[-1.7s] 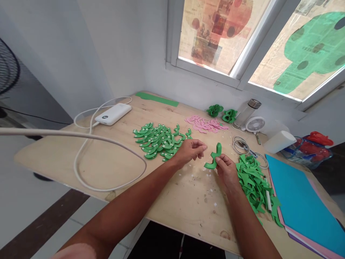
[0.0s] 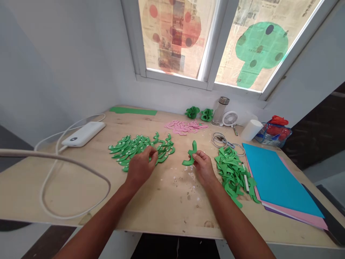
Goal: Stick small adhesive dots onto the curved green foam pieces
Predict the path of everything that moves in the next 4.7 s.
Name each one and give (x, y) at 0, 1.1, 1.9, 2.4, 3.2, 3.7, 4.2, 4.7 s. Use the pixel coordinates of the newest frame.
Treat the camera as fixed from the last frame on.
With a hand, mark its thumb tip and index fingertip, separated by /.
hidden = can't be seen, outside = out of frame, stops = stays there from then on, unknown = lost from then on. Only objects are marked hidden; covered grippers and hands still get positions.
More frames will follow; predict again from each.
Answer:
curved green foam piece with white dots: hidden hidden (179, 147) (188, 154) stops
left hand: (155, 154)/(156, 156) (180, 153)/(183, 151) (178, 147)/(175, 150) (185, 152)/(183, 157) stops

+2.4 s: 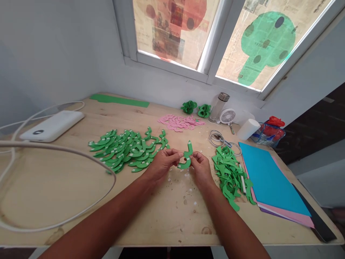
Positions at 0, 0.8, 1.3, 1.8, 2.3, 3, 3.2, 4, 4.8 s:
left hand: (185, 154)/(181, 159) (184, 155)/(182, 158) (183, 155)/(181, 158) (183, 154)/(182, 158) (183, 155)/(181, 158) (184, 155)/(180, 157) (184, 156)/(182, 151) stops

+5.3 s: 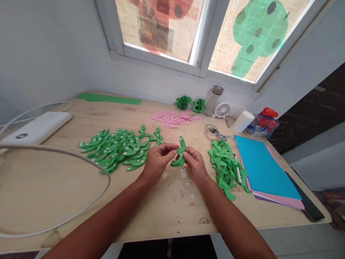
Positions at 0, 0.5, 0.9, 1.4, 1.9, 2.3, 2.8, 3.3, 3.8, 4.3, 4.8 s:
curved green foam piece: (181, 152) (181, 152) (181, 152) (180, 150) (181, 151) (187, 147) (188, 147) (186, 148) stops
curved green foam piece with white dots: (180, 150) (180, 150) (180, 151) (180, 149) (180, 151) (187, 146) (188, 146) (186, 147) (187, 146) (188, 146) (185, 147)
left hand: (180, 151)/(179, 148) (180, 152)/(179, 148) (179, 151)/(178, 147) (179, 151)/(178, 147) (179, 151)/(178, 148) (182, 155)/(182, 148) (183, 159)/(184, 155) (185, 160)/(187, 157) (185, 159)/(185, 156) (182, 159)/(186, 157) (180, 159)/(183, 157)
right hand: (182, 153)/(180, 155) (184, 152)/(180, 154) (187, 150)/(183, 156) (179, 155)/(178, 158) (180, 154)/(178, 158) (187, 150)/(186, 151) (187, 150)/(187, 150) (184, 151)/(186, 152) (186, 150)/(187, 151) (186, 150)/(186, 151) (183, 152)/(184, 156)

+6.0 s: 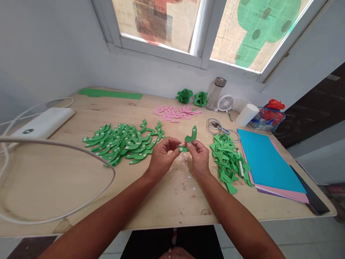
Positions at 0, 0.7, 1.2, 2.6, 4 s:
curved green foam piece: (189, 140) (190, 139) (191, 139) (183, 143) (177, 155)
curved green foam piece with white dots: (189, 140) (190, 139) (190, 138) (183, 143) (177, 155)
left hand: (184, 149)/(181, 146) (182, 147)/(180, 145) (183, 147)/(183, 144) (176, 141)/(178, 138) (179, 148)/(180, 146)
right hand: (187, 143)/(186, 145) (188, 143)/(186, 145) (189, 142)/(187, 145) (182, 146)/(181, 149) (177, 151)/(176, 154)

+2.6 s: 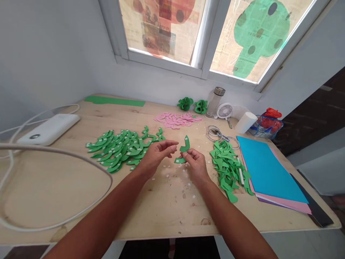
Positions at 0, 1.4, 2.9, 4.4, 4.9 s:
curved green foam piece: (184, 150) (178, 162) stops
curved green foam piece with white dots: (184, 150) (178, 162) stops
left hand: (177, 148)/(179, 145) (180, 155)/(181, 153) (176, 154)/(179, 147) (173, 152)/(178, 151) (174, 151)/(178, 150)
right hand: (182, 153)/(182, 156) (178, 158)/(177, 160) (180, 158)/(180, 160) (180, 159)/(180, 162) (177, 157)/(178, 160)

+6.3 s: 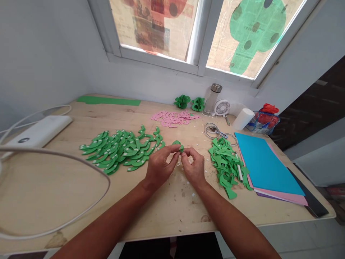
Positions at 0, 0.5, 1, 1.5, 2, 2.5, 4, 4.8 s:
curved green foam piece: (178, 146) (180, 149) (179, 151) (180, 151) (180, 151) (180, 152) (180, 152) (179, 158)
curved green foam piece with white dots: (178, 146) (180, 149) (179, 151) (180, 151) (180, 151) (180, 152) (180, 152) (179, 158)
left hand: (179, 154)/(182, 150) (179, 152)/(177, 149) (179, 150)/(175, 147) (179, 151)/(176, 147) (179, 153)/(177, 148) (180, 153)/(178, 149) (180, 155)/(180, 148) (174, 146)/(172, 144)

